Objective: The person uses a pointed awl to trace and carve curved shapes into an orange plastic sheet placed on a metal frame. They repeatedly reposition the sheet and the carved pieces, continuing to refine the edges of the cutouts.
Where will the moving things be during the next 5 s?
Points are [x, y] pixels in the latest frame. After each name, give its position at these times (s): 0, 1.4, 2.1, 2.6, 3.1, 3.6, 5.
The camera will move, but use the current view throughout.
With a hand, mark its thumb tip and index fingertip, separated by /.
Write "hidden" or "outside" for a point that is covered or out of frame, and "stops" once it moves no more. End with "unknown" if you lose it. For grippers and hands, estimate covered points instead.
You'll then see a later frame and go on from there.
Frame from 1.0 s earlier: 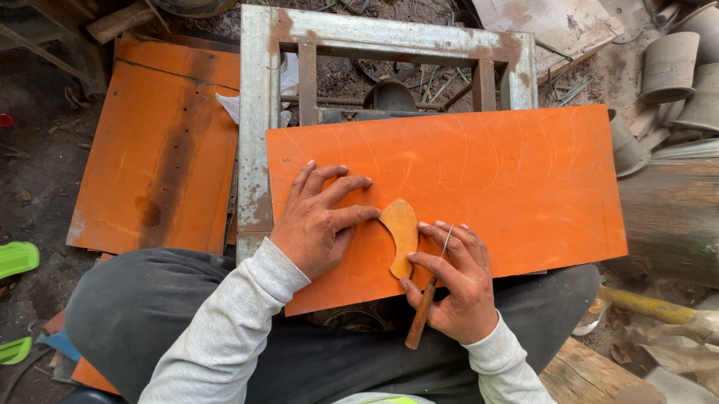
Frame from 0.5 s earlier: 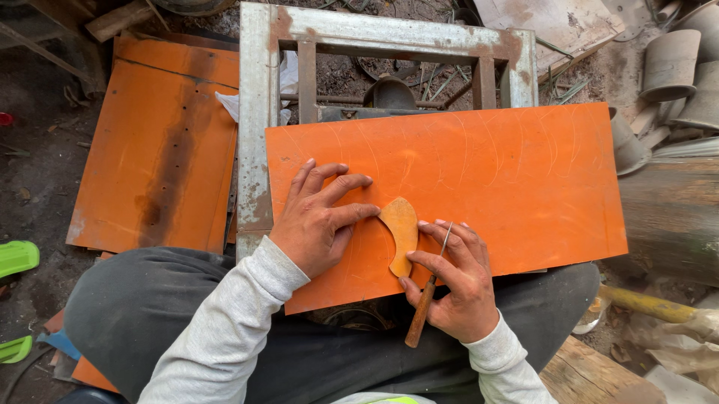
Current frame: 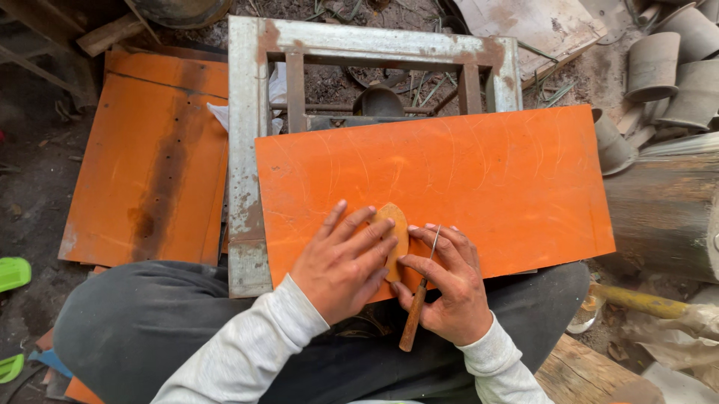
curved orange template piece: [394, 238] [397, 244] [400, 239] [398, 241] [399, 252] [399, 246] [385, 216]
wooden-handled awl: [419, 297] [447, 259] [468, 199] [470, 272] [462, 356] [441, 355] [416, 161]
left hand: [381, 271]/[392, 239] [386, 277]/[391, 245] [390, 280]/[393, 248] [392, 286]/[394, 247] [391, 280]/[390, 260] [390, 271]/[391, 256] [409, 264]/[399, 253]
right hand: [398, 286]/[403, 261] [423, 275]/[424, 252] [430, 197]/[419, 202] [442, 242]/[430, 241] [430, 324]/[423, 314] [410, 318]/[406, 307] [384, 195]/[387, 197]

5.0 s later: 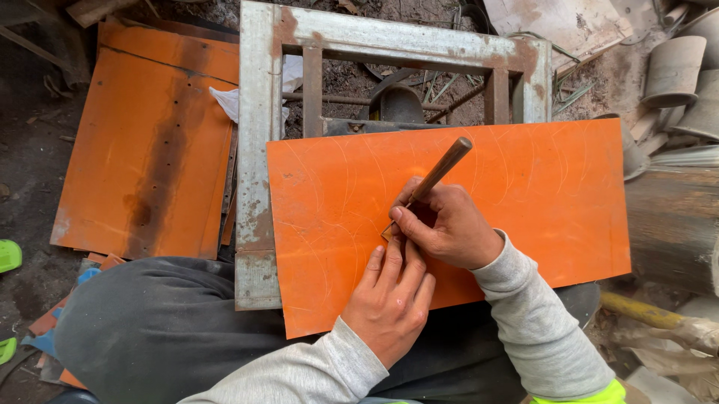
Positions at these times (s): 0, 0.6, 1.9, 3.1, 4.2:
curved orange template piece: [395, 233] [404, 250] [408, 251] [370, 269] [429, 262]
wooden-handled awl: [433, 180] [505, 171] [447, 292] [514, 286] [445, 312]
left hand: [418, 287]/[408, 274] [410, 291]/[412, 265] [410, 298]/[391, 233] [336, 248]/[347, 241] [373, 234]/[409, 224]
right hand: [396, 213]/[398, 214] [478, 196]/[481, 193] [414, 276]/[404, 260] [480, 266]/[467, 260] [422, 297]/[435, 272]

